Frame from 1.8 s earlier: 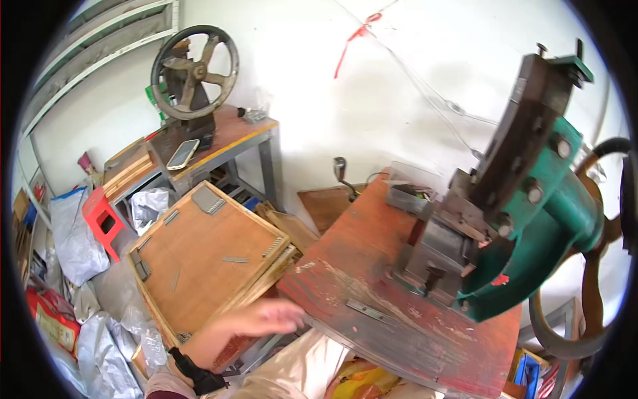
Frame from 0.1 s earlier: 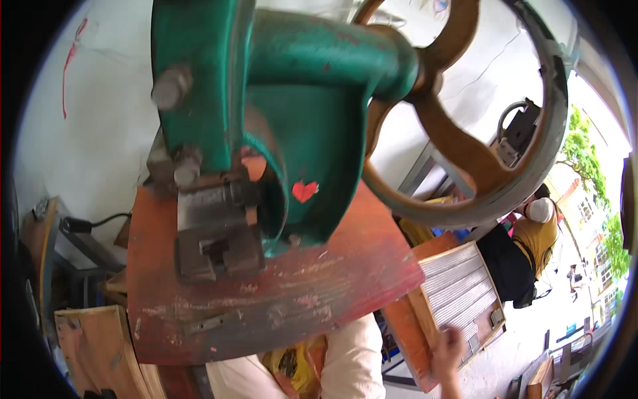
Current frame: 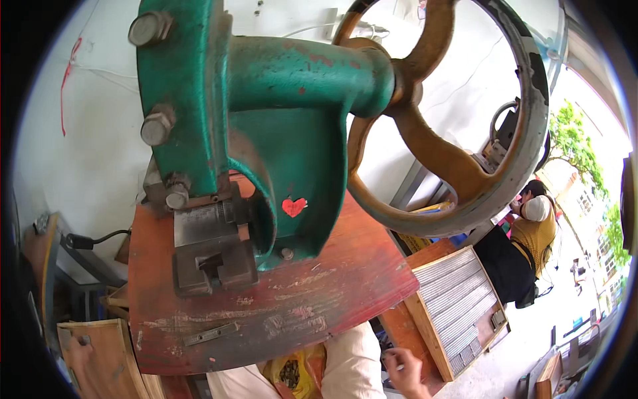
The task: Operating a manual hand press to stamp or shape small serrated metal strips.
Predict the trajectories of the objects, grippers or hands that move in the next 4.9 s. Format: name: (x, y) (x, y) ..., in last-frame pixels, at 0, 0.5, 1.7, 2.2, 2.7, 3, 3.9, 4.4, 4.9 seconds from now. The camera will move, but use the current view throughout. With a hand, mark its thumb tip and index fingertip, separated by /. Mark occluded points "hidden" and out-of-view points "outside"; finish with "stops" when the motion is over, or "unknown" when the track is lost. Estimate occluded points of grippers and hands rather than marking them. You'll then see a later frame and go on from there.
bunch of serrated metal strips: hidden (82, 344) (373, 296) (349, 300) (327, 302) (330, 306) (320, 307) stops
left hand: (89, 341)/(80, 334) (93, 349)/(84, 342) (314, 322)/(314, 293) (315, 323)/(320, 295) (315, 316)/(313, 287) (315, 316)/(312, 288) (313, 313)/(303, 287) (313, 317)/(301, 281) (304, 328)/(288, 290)
right hand: (391, 355)/(391, 350) (343, 366)/(344, 362) (480, 298)/(500, 280) (445, 274)/(430, 264) (404, 293)/(385, 290) (366, 267)/(336, 266) (350, 270)/(332, 264) (323, 310)/(310, 271) (319, 314)/(308, 276)

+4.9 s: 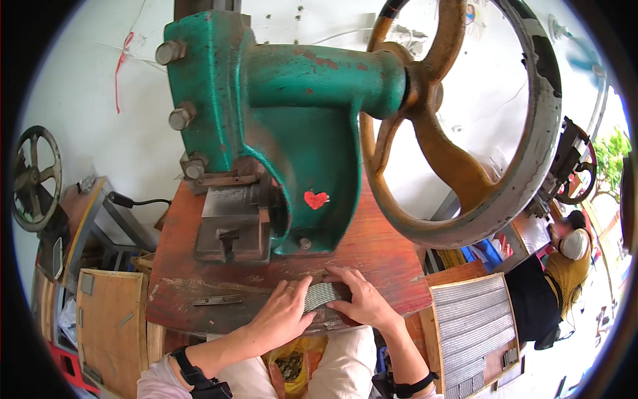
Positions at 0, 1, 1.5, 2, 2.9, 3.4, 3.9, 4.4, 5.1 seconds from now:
bunch of serrated metal strips: (323, 295) (227, 207) (240, 196) (235, 197) (238, 194) hidden hidden hidden (239, 192)
flat metal bar: (217, 300) (217, 300) (217, 300) (225, 300) (234, 205) hidden hidden hidden (238, 206)
left hand: (314, 316)/(308, 276) (219, 219)/(183, 162) (207, 231)/(190, 202) (219, 307)/(217, 295) (225, 213)/(215, 195) (205, 204)/(200, 186) (201, 199)/(195, 183) (205, 205)/(199, 185) (228, 209)/(218, 192)
right hand: (332, 306)/(329, 267) (240, 218)/(268, 176) (255, 202)/(278, 168) (251, 201)/(280, 166) (351, 289)/(354, 279) (338, 290)/(342, 280) (331, 292)/(335, 283) (334, 294)/(336, 284) (348, 292)/(348, 287)

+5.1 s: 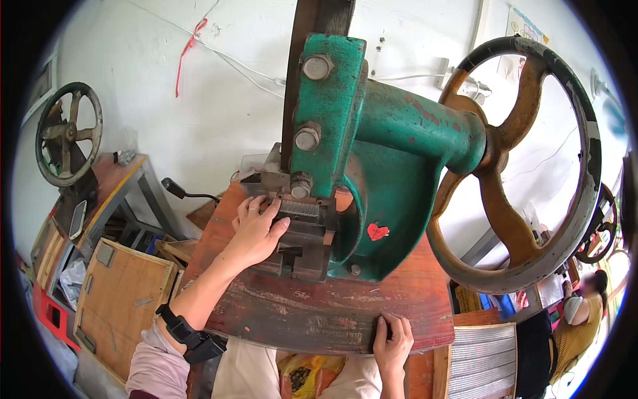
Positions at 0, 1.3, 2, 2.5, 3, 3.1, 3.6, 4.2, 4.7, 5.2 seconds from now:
left hand: (287, 223)/(277, 203) (260, 210)/(255, 192) (261, 212)/(253, 193) (269, 214)/(263, 194) (276, 214)/(270, 196) (276, 216)/(268, 199) (260, 211)/(256, 196) (255, 209)/(252, 195) (271, 209)/(264, 196) (285, 213)/(263, 190)
right hand: (384, 320)/(385, 315) (367, 321)/(373, 313) (368, 320)/(374, 311) (371, 320)/(375, 312) (371, 320)/(375, 313) (372, 319)/(376, 312) (366, 322)/(372, 313) (365, 321)/(372, 313) (367, 320)/(372, 313) (524, 246)/(560, 235)

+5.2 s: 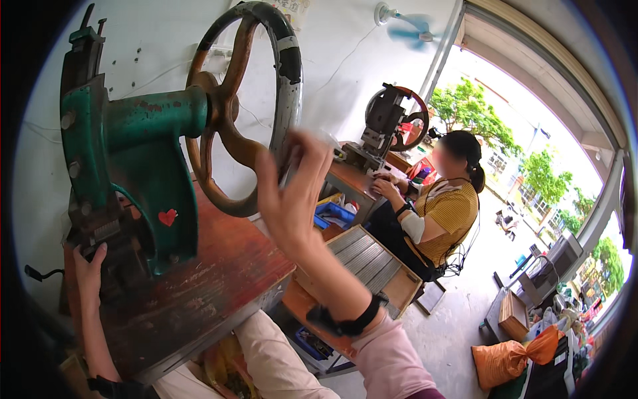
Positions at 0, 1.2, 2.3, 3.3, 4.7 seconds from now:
bunch of serrated metal strips: (106, 230) hidden (113, 235) (109, 234) (104, 303)
flat metal bar: hidden (123, 245) (120, 247) (115, 281) (134, 332)
large spoked press handwheel: (223, 108) (247, 96) (241, 97) (239, 102) (228, 103)
left hand: (103, 245)/(83, 238) (116, 247)/(102, 252) (111, 244)/(97, 248) (105, 301)/(99, 299) (88, 287)/(107, 279)
right hand: (264, 159)/(295, 134) (300, 135)/(297, 142) (323, 95)/(323, 111) (282, 25)/(297, 32) (283, 89)/(303, 84)

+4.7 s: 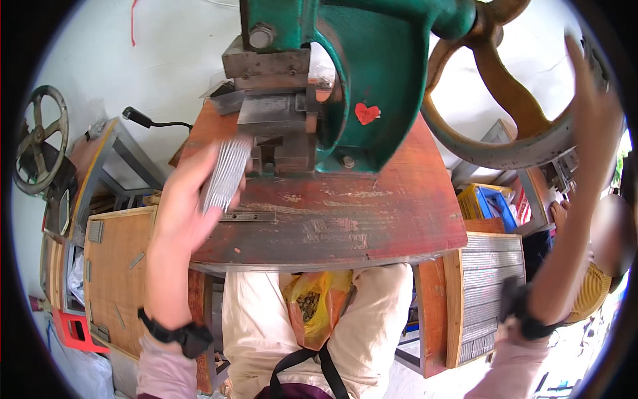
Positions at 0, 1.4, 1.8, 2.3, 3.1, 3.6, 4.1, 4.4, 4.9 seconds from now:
bunch of serrated metal strips: (226, 175) (92, 236) (93, 230) (97, 229) (91, 231) stops
bunch of serrated metal strips: (96, 231) (96, 231) hidden hidden (109, 241) (114, 251) (284, 242) (274, 239) (274, 241)
left hand: (212, 148)/(246, 148) (108, 237)/(97, 236) (108, 238)/(99, 232) (109, 243)/(100, 242) (115, 248)/(112, 245) (118, 256)/(118, 247) (279, 260)/(278, 231) (274, 263)/(274, 211) (280, 261)/(275, 213)
right hand: (572, 51)/(584, 61) (420, 202)/(429, 200) unknown

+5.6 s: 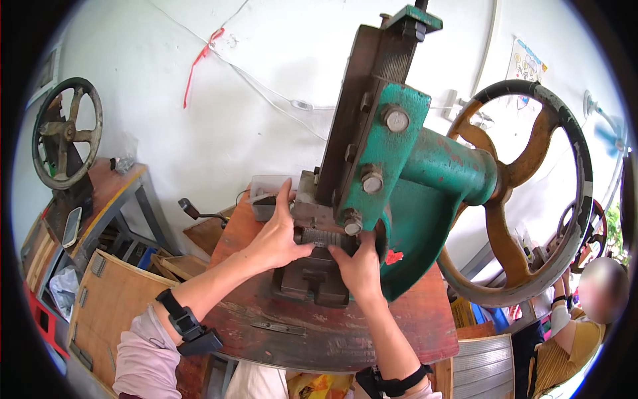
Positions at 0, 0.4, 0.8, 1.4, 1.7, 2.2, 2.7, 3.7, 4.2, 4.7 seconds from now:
bunch of serrated metal strips: (323, 238) (317, 236) (317, 235) (318, 235) (313, 230) (314, 231) (314, 232) (312, 231) (318, 232) (321, 234)
flat metal bar: (277, 327) (277, 327) (279, 317) (314, 249) stops
left hand: (312, 244)/(287, 180) (267, 310)/(262, 291) (272, 319)/(275, 309) (303, 247)/(291, 225) (298, 246)/(290, 221) (303, 244)/(289, 222) (304, 245)/(291, 222) (301, 243)/(287, 221) (300, 238)/(277, 214) (310, 246)/(308, 249)
right hand: (331, 249)/(363, 220) (330, 247)/(358, 220) (333, 242)/(360, 215) (369, 340)/(383, 319) (372, 345)/(375, 338) (371, 345)/(373, 339) (371, 346)/(373, 340) (371, 347)/(374, 341) (423, 340)/(427, 330) (560, 127)/(564, 146)

